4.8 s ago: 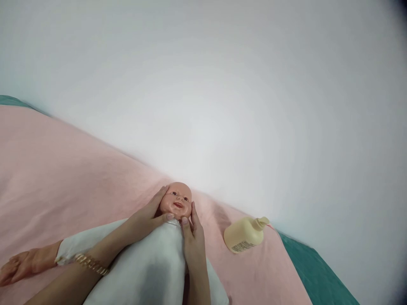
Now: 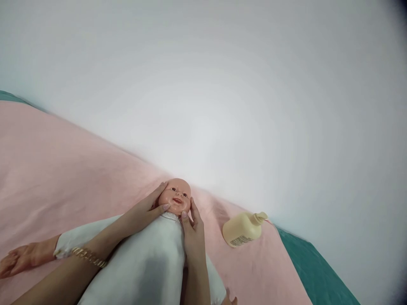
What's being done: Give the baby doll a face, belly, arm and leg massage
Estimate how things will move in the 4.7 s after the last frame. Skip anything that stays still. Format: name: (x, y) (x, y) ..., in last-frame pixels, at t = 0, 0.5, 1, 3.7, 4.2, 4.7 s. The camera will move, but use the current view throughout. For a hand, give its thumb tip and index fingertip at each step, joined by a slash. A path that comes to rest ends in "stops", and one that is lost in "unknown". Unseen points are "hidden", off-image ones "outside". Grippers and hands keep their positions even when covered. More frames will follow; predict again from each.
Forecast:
baby doll in white outfit: (151, 260) (148, 268) (150, 268) (150, 268) (144, 257) (145, 253)
right hand: (185, 208)/(191, 197) (189, 209)/(191, 198) (203, 210)/(203, 200) (199, 267)/(179, 214) outside/(118, 261) (181, 254)/(188, 225)

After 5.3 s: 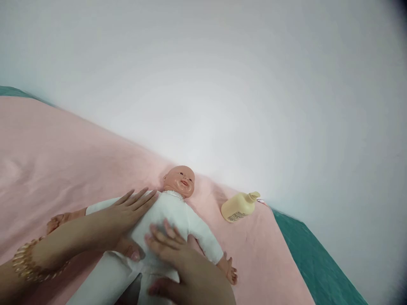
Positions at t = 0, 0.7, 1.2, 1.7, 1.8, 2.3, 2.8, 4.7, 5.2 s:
left hand: (138, 256)/(156, 199) (134, 261)/(159, 200) (156, 279)/(185, 247) (143, 217)/(154, 192) (140, 211)/(149, 191) (146, 241)/(166, 206) (157, 268)/(179, 224) unknown
right hand: (138, 299)/(143, 235) (175, 224)/(180, 203) (199, 206)/(190, 197) (145, 266)/(146, 223) (136, 272)/(138, 226) (167, 228)/(176, 203) (182, 227)/(188, 207) (221, 268)/(230, 240) (230, 280)/(229, 264)

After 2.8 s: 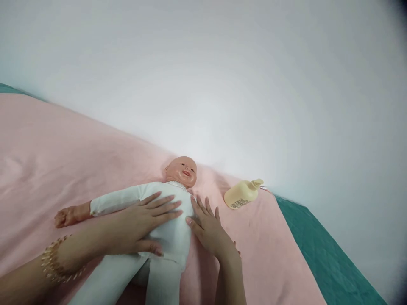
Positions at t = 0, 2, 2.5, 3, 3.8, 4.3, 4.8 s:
right hand: (186, 216)/(191, 197) (225, 251)/(234, 226) (234, 262)/(232, 248) (245, 234)/(247, 220) (197, 245)/(198, 232) (171, 263)/(167, 249) (181, 255)/(177, 241)

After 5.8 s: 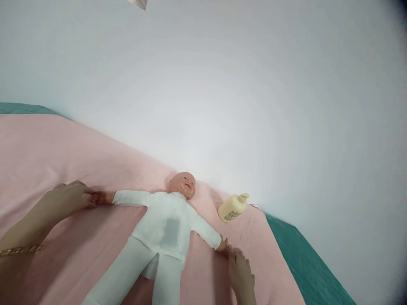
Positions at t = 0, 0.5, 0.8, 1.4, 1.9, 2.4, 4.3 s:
left hand: (98, 195)/(95, 199) (108, 179)/(104, 177) (130, 188)/(128, 178) (159, 231)/(172, 230) (164, 235)/(172, 234) (165, 238)/(175, 233) unknown
right hand: (234, 250)/(228, 248) (235, 240)/(234, 237) (231, 238)/(234, 230) (182, 253)/(183, 238) (175, 252)/(174, 242) (176, 252)/(175, 240) (230, 225)/(233, 221)

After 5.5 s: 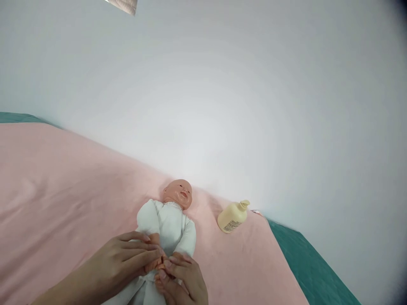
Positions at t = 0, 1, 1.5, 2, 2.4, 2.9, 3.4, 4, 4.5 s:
baby doll in white outfit: (162, 241) (158, 248) (160, 244) (158, 245) (157, 248) stops
left hand: (153, 263)/(163, 263) (111, 204)/(111, 191) unknown
right hand: (166, 273)/(160, 272) (226, 256)/(228, 246) (236, 259)/(231, 267) (230, 257)/(227, 265) (231, 252)/(236, 245) (192, 273)/(194, 257) (171, 279)/(167, 266) (168, 276)/(160, 269) (198, 269)/(203, 251)

